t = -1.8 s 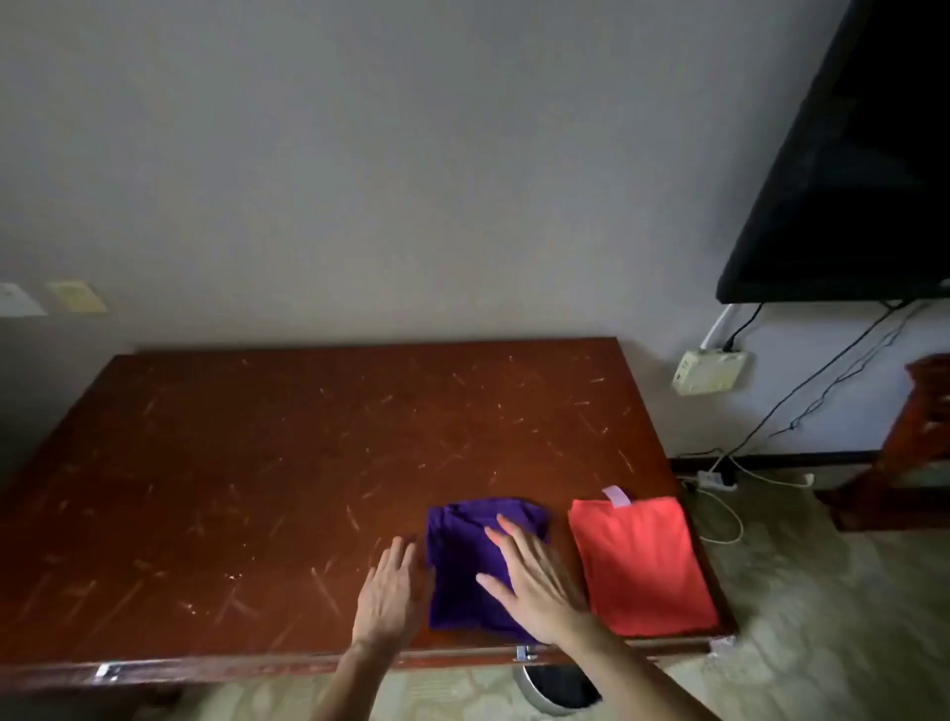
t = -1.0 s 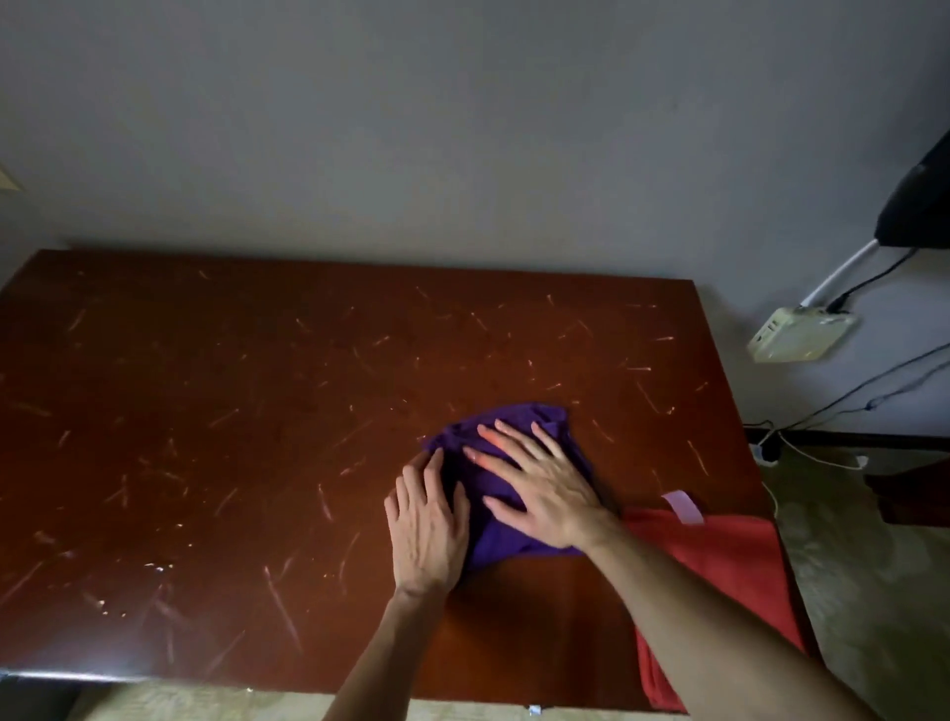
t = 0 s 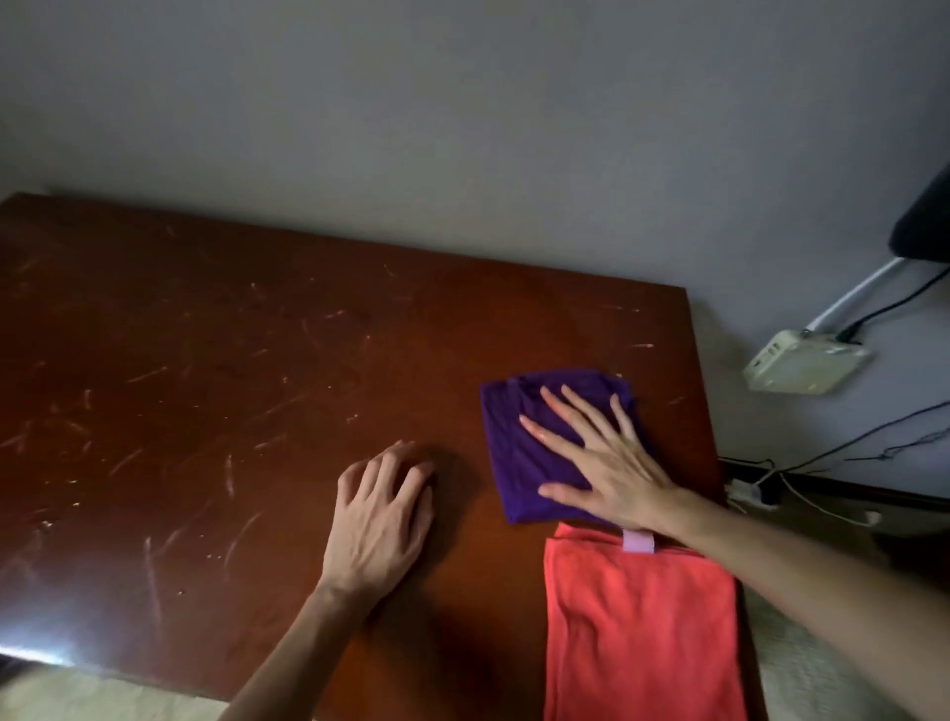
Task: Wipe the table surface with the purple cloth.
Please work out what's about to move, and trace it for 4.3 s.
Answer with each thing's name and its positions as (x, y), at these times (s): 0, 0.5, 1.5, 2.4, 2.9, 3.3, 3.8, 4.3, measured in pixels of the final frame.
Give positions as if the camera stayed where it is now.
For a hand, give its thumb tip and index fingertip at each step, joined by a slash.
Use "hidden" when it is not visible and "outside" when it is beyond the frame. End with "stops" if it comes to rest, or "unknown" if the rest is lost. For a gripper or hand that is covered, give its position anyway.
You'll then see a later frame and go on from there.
purple cloth: (561, 446) (589, 360) (610, 451) (485, 347) (296, 609) (306, 434) (364, 284) (267, 421)
left hand: (426, 493)/(428, 471) (484, 463)/(479, 426) (395, 478)/(402, 442) (390, 462)/(386, 421) (149, 514)/(156, 486) (143, 551)/(169, 500) (149, 549)/(178, 496) (106, 540)/(126, 515)
right hand: (542, 487)/(530, 418) (585, 379)/(564, 338) (594, 488)/(567, 430) (445, 349)/(448, 314) (212, 672)/(239, 578) (281, 466)/(276, 410) (332, 287)/(346, 260) (204, 440)/(244, 383)

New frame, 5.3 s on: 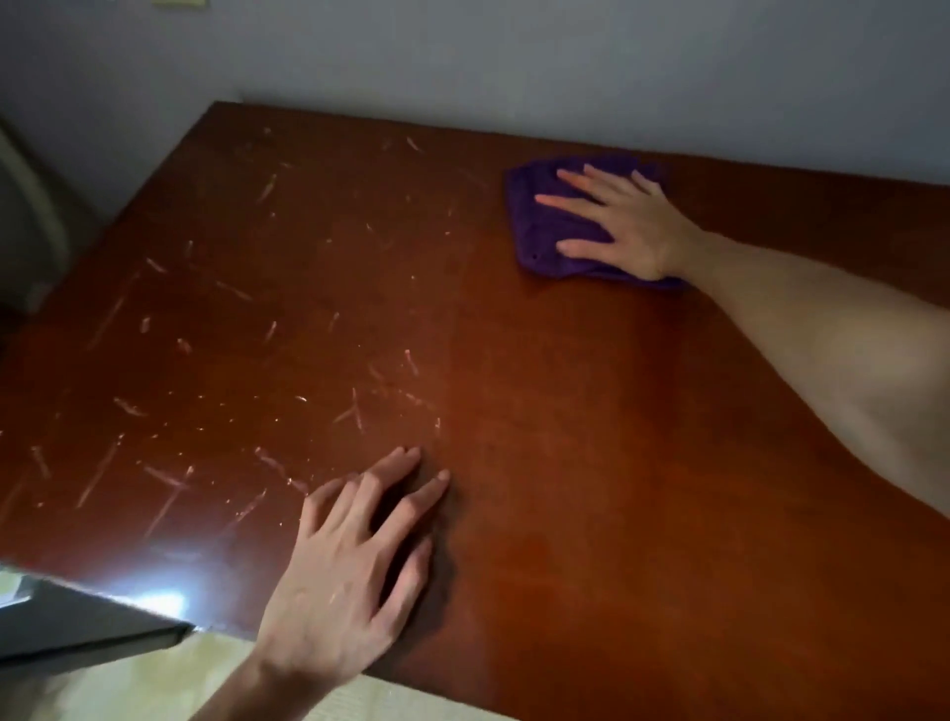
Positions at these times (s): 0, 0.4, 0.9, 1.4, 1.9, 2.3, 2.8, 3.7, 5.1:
purple cloth: (588, 217) (598, 217) (450, 556) (407, 368) (459, 163) (406, 264) (239, 523) (350, 150) (137, 274)
left hand: (437, 536)/(451, 486) (417, 530)/(442, 483) (344, 532)/(333, 523) (222, 507)/(256, 452) (220, 496)/(264, 442) (203, 486)/(223, 440) (85, 498)/(135, 459) (72, 480)/(118, 418) outside/(28, 358)
right hand: (562, 241)/(543, 195) (535, 234)/(551, 182) (347, 642)/(372, 506) (395, 434)/(361, 360) (414, 177)/(427, 136) (344, 284)/(369, 222) (150, 596)/(189, 480) (300, 164)/(326, 125) (118, 326)/(109, 270)

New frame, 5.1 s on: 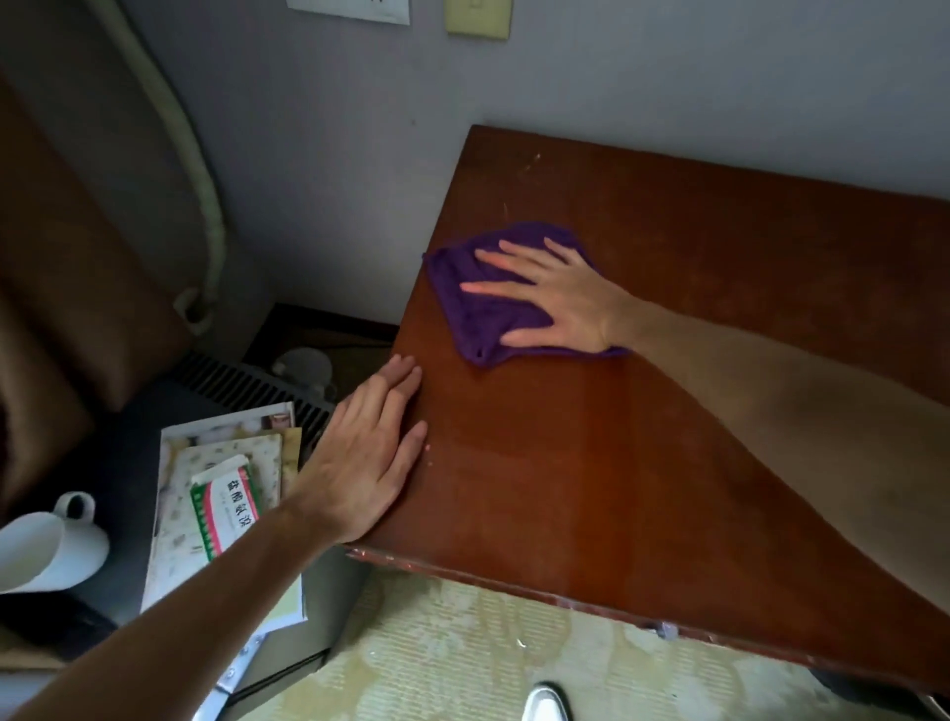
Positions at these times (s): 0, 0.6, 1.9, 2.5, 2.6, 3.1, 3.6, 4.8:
purple cloth: (517, 291) (530, 168) (447, 494) (462, 400) (461, 460) (473, 491) (477, 334) (582, 499)
left hand: (424, 422)/(418, 371) (421, 412)/(422, 369) (434, 432)/(412, 412) (396, 478)/(423, 421) (364, 569)/(403, 517) (366, 439)/(369, 425) (396, 393)/(389, 360) (465, 398)/(468, 378)
right hand: (502, 342)/(470, 286) (486, 182)/(492, 146) (461, 461)/(507, 396) (510, 502)/(520, 452) (464, 573)/(509, 519) (396, 503)/(402, 421) (442, 367)/(409, 325) (517, 546)/(497, 462)

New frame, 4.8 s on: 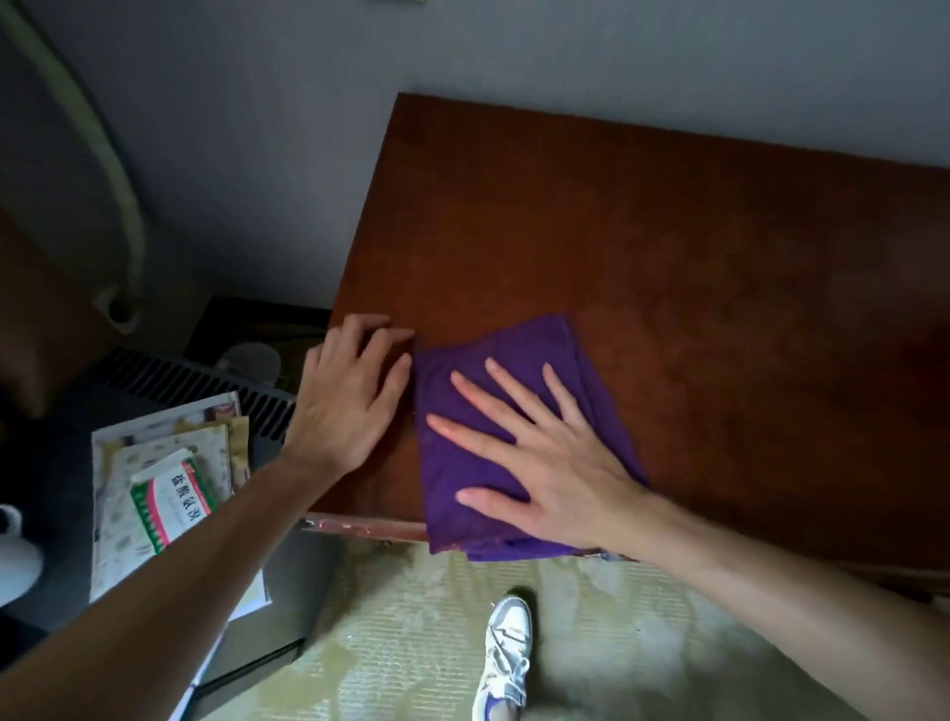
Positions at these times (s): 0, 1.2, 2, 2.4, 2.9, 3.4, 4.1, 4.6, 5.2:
purple cloth: (522, 440) (600, 249) (676, 225) (687, 162) (781, 423) (800, 358) (788, 187) outside (900, 248)
left hand: (404, 358)/(408, 341) (502, 350)/(480, 318) (632, 357)/(623, 305) (634, 359)/(635, 322) (635, 355)/(625, 319) (718, 384)/(700, 341) (733, 398)/(727, 348) (762, 409)/(721, 377) (930, 415)/(903, 380)
right hand: (465, 491)/(441, 415) (556, 257)/(545, 214) (654, 245)/(625, 211) (655, 166)/(645, 137) (727, 440)/(713, 368) (781, 399)/(742, 347) (754, 188)/(746, 158) (902, 495)/(878, 421) (880, 266)/(845, 230)

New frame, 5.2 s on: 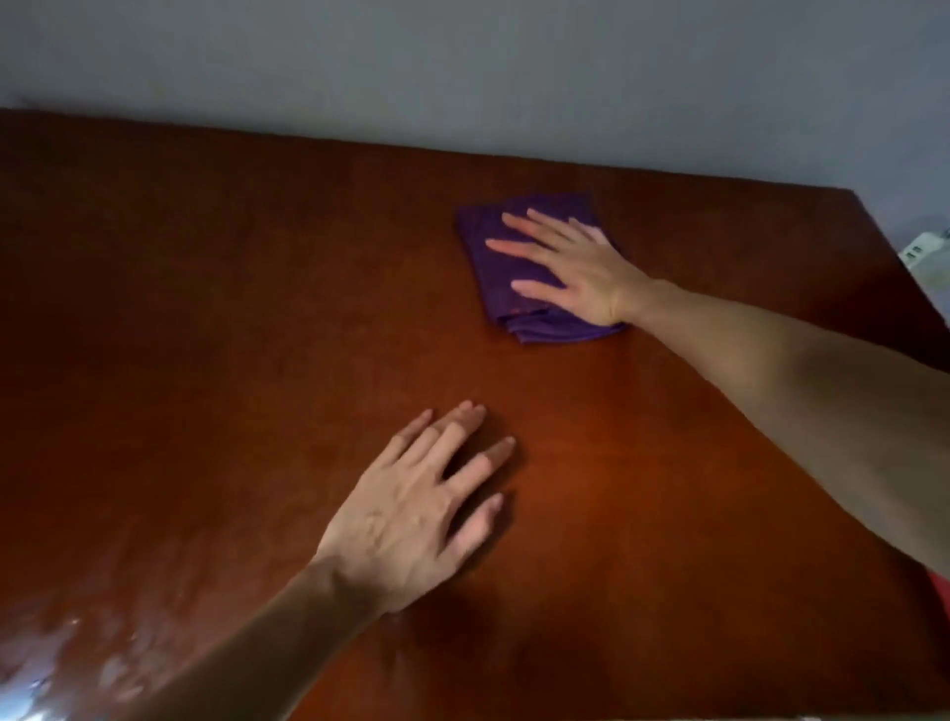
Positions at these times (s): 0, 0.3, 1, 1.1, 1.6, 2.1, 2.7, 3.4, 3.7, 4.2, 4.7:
purple cloth: (543, 268) (557, 198) (690, 567) (693, 551) (702, 246) (734, 237) (845, 367) (830, 238) (866, 333) (783, 291) (708, 216)
left hand: (488, 488)/(494, 437) (499, 488)/(513, 431) (507, 484)/(503, 438) (566, 497)/(557, 448) (702, 415)/(699, 370) (721, 414)/(724, 364) (750, 431)/(748, 391) (744, 423)/(750, 386) (739, 418)/(723, 377) (672, 425)/(654, 381) (670, 419)/(655, 375)
right hand: (515, 290)/(494, 248) (520, 198)/(516, 167) (653, 636)/(631, 530) (683, 627)/(642, 530) (688, 254)/(665, 217) (713, 244)/(707, 203) (855, 401)/(821, 343) (822, 242)/(810, 207) (859, 337)/(836, 286) (773, 314)/(735, 269) (693, 230)/(666, 196)

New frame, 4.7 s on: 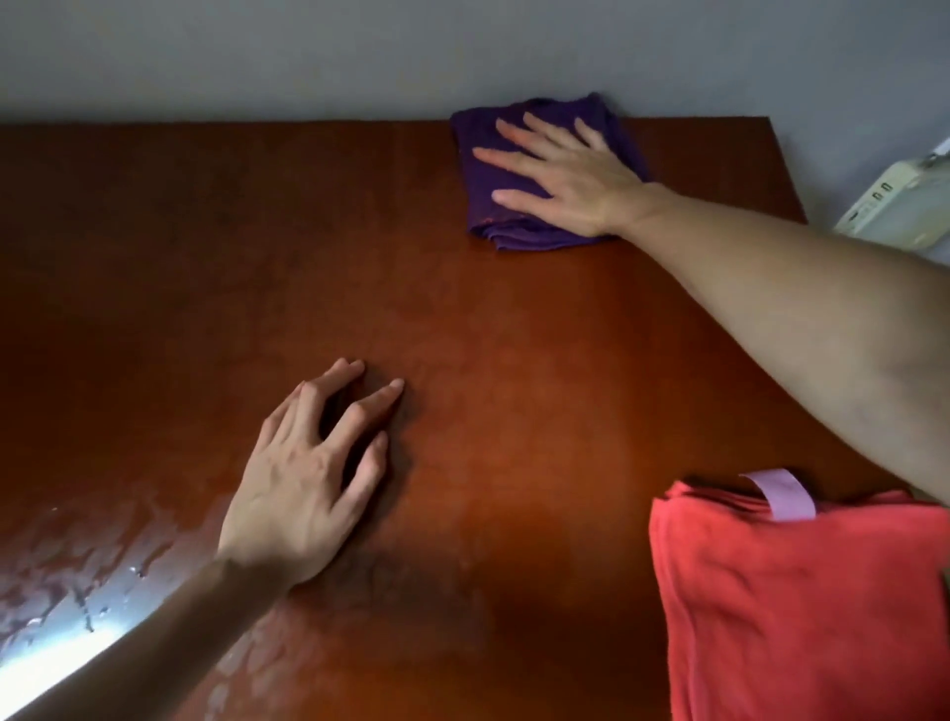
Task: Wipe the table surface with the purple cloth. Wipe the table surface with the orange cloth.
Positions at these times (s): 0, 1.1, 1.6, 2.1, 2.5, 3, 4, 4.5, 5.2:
purple cloth: (546, 171) (490, 588) stops
orange cloth with tag: (809, 621) (809, 621) (754, 510) (716, 168) (702, 188) (583, 407) (566, 165) (446, 393) (429, 178)
left hand: (381, 438)/(396, 381) (374, 581)/(383, 516) (568, 480)/(574, 418) (545, 478)/(580, 424) (559, 470)/(585, 415) (399, 416)/(412, 373) (364, 426)/(386, 367) (254, 462)/(280, 405) (225, 439)/(258, 381)
right hand: (498, 195)/(481, 152) (625, 706)/(594, 593) (700, 549)/(657, 476) (674, 173)/(662, 116) (644, 173)/(665, 119) (507, 441)/(509, 355) (501, 168)/(509, 118) (365, 428)/(375, 342) (396, 213)/(368, 168)

